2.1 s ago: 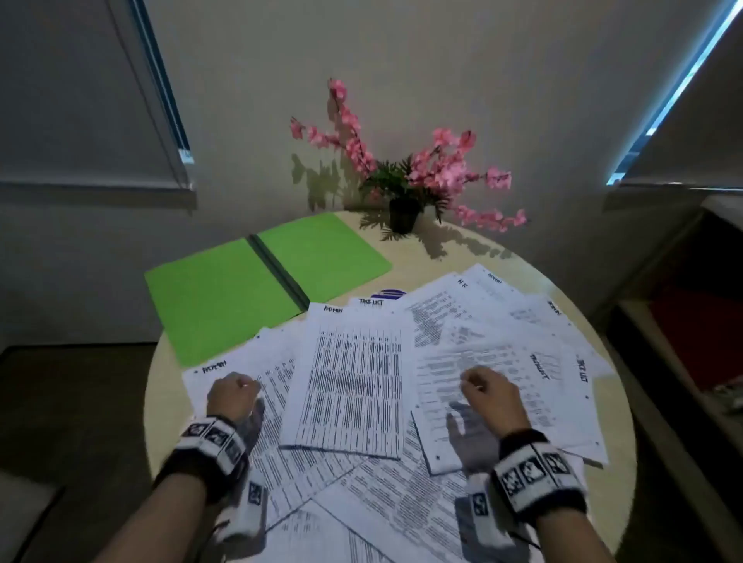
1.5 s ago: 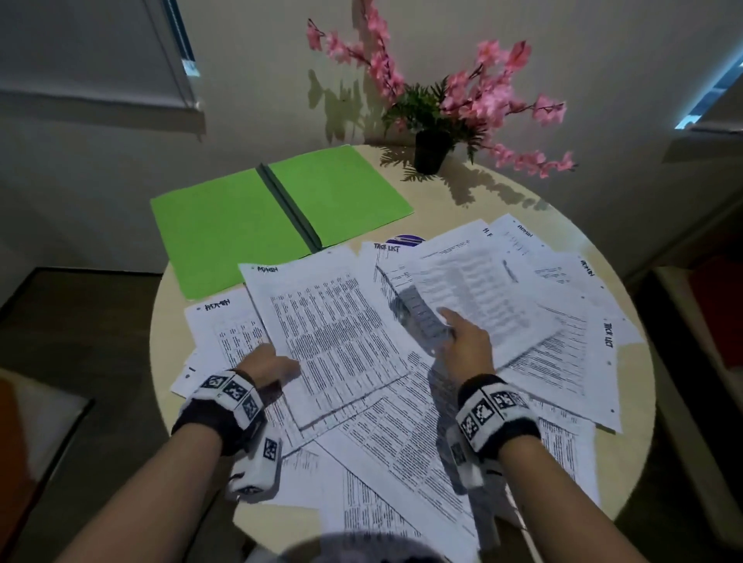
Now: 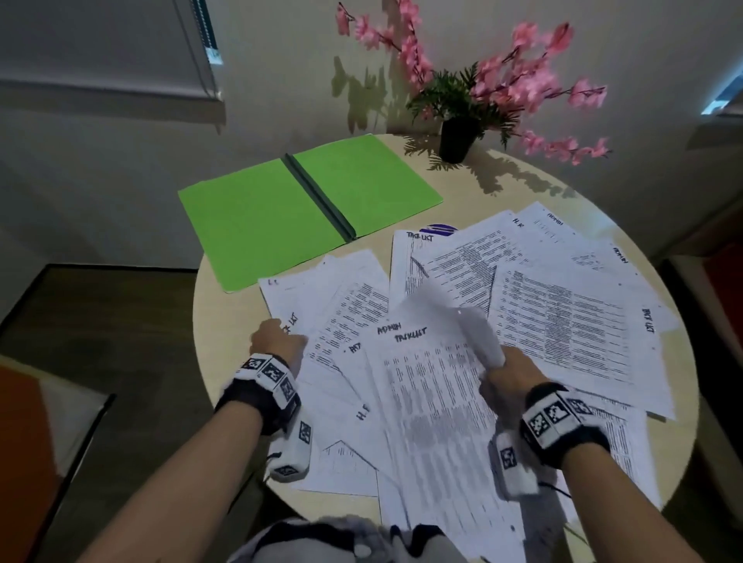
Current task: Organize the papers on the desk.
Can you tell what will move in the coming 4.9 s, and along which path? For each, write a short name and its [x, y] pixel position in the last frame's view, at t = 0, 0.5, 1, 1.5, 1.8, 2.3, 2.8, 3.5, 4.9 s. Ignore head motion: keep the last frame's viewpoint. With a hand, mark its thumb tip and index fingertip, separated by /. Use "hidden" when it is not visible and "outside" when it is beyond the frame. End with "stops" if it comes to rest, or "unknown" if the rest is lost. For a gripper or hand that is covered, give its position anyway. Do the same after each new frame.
stack of printed papers: [424, 400] [407, 363] [376, 262] [423, 375] [447, 384] [432, 299] [437, 317] [456, 298] [406, 378]
left hand: [306, 334]/[278, 327] [329, 329]/[303, 332] [315, 191]/[301, 180] [372, 319]/[353, 343] [332, 351]/[337, 371] [365, 297]/[347, 300] [401, 254]/[375, 240] [390, 298]/[358, 298] [374, 337]/[358, 338]
right hand: [488, 379]/[490, 380] [478, 369]/[485, 366] [500, 348]/[496, 343] [483, 364]/[479, 364] [515, 368]/[518, 368] [493, 313]/[498, 304] [494, 286]/[519, 265] [486, 333]/[484, 335] [440, 377]/[443, 365]

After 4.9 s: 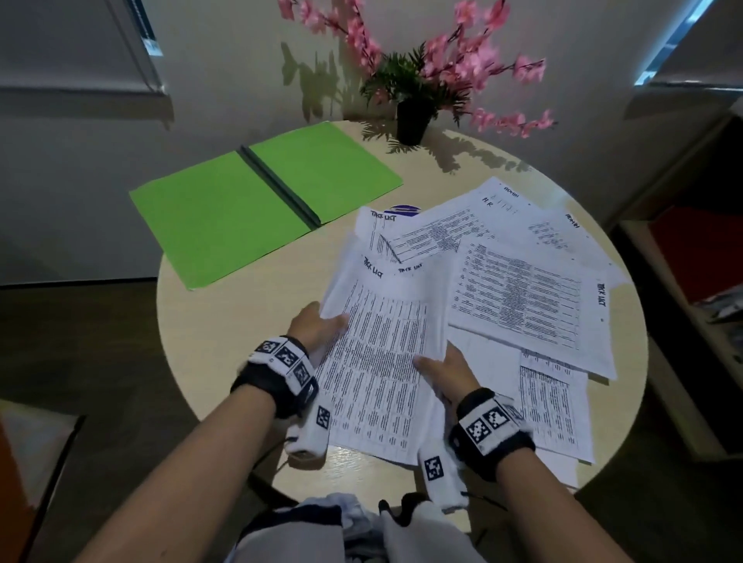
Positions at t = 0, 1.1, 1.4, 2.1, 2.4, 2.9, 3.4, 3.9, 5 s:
stack of printed papers: [381, 354] [381, 289] [309, 278] [262, 332] [271, 328] stops
bunch of task list sheets: [517, 296] [517, 296] [517, 296] [517, 296] [512, 280] [490, 269] [493, 268] [485, 273] [453, 215]
left hand: [345, 317]/[331, 321] [349, 289]/[340, 282] [251, 261]/[246, 253] [312, 264]/[309, 260] [397, 310]/[389, 301] [401, 252]/[382, 267] [401, 248]/[395, 237] [401, 279]/[382, 267] [400, 222]/[386, 232]
right hand: [413, 348]/[416, 337] [409, 301]/[422, 304] [367, 314]/[369, 296] [425, 311]/[452, 275] [468, 308]/[470, 287] [507, 312]/[485, 316] [540, 302]/[536, 307] [544, 305]/[552, 310] [502, 305]/[495, 302]

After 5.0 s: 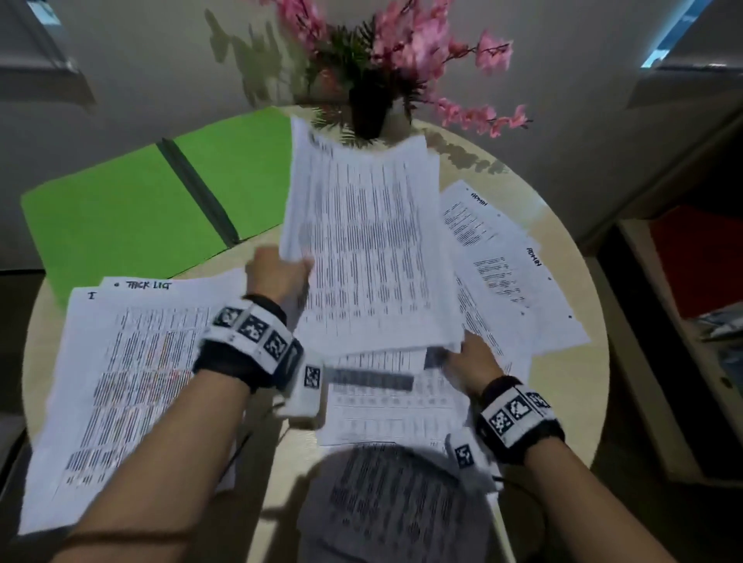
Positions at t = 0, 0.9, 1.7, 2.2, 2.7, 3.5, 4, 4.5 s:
bunch of task list sheets: [371, 250] [403, 221] [301, 265] [152, 394] [169, 382] hidden hidden hidden
bunch of printed sheets: [395, 488] [395, 488] [395, 488] [395, 488] [405, 417] [387, 407] [287, 274] [301, 333]
left hand: [307, 256]/[296, 265] [315, 264]/[316, 257] [214, 232]/[217, 264] [81, 376]/[52, 368] [155, 347]/[127, 320] [323, 348]/[315, 363] [214, 256]/[209, 259] [245, 303]/[240, 311]
right hand: [438, 349]/[434, 342] [454, 300]/[453, 296] [396, 235]/[395, 212] [230, 414]/[240, 386] [366, 374]/[394, 356] [471, 417]/[468, 404] [400, 307]/[428, 283] [423, 286]/[419, 287]

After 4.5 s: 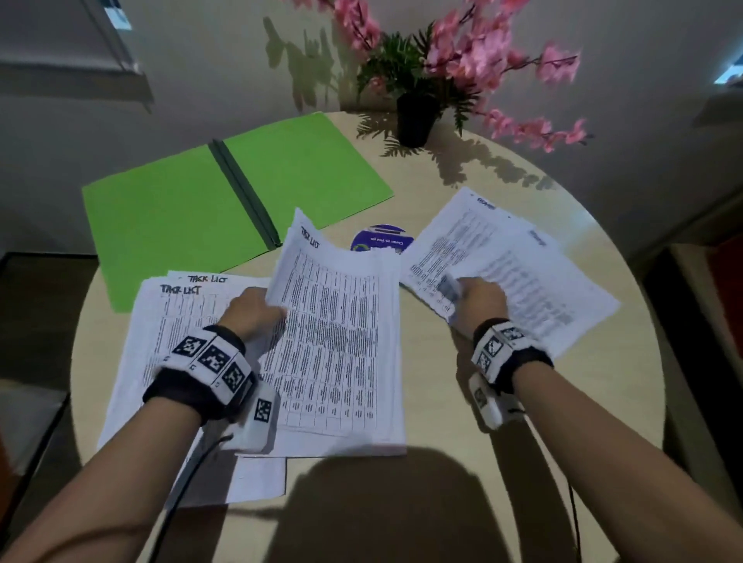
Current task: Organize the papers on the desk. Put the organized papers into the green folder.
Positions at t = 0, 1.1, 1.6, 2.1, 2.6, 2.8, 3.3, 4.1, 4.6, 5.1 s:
stack of printed papers: [192, 366] [192, 366] [192, 366] [192, 366] [192, 366] [197, 385] [253, 293] [299, 361] [331, 360] [340, 307]
bunch of printed sheets: [337, 342] [387, 322] [413, 296] [411, 342] [216, 301] [212, 369] hidden hidden hidden hidden
left hand: [284, 308]/[278, 316] [325, 307]/[322, 312] [354, 302]/[356, 288] [368, 345]/[350, 302] [123, 277]/[143, 282] [121, 350]/[136, 352] [152, 302]/[167, 272] [190, 285]/[204, 255] [240, 361]/[258, 278] [303, 313]/[288, 280]
right hand: [464, 304]/[460, 305] [463, 396]/[446, 383] [466, 345]/[461, 349] [459, 355]/[461, 366] [286, 346]/[283, 342] [267, 391]/[266, 404] [325, 355]/[329, 349] [393, 320]/[406, 298] [396, 335]/[410, 339] [382, 332]/[392, 325]

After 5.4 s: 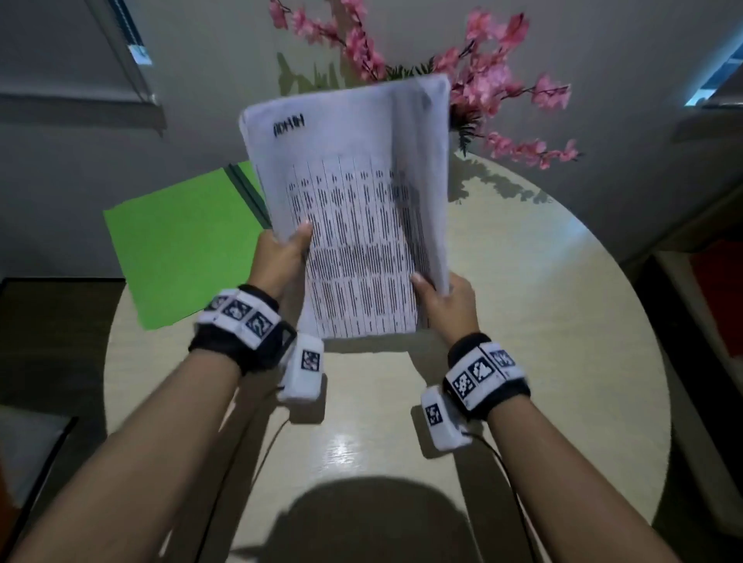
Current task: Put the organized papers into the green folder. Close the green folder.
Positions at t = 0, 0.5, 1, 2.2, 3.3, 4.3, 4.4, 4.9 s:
green folder: [203, 232] [247, 215] [302, 294] [314, 370] [369, 386] [441, 282] [437, 255] [397, 232]
stack of printed papers: [358, 221] [373, 163] [391, 211] [409, 385] [440, 385] hidden hidden hidden
left hand: [309, 218]/[317, 230] [283, 237]/[270, 242] [318, 341]/[317, 350] [346, 396]/[338, 352] [347, 354]/[360, 367] [353, 341]/[358, 346] [340, 314]/[339, 302] [331, 271]/[330, 250]
right hand: [414, 276]/[419, 296] [426, 201]/[423, 197] [439, 252]/[444, 266] [459, 425]/[484, 411] [462, 424]/[488, 406] [515, 303]/[505, 296] [512, 274]/[494, 277] [443, 289]/[442, 291]

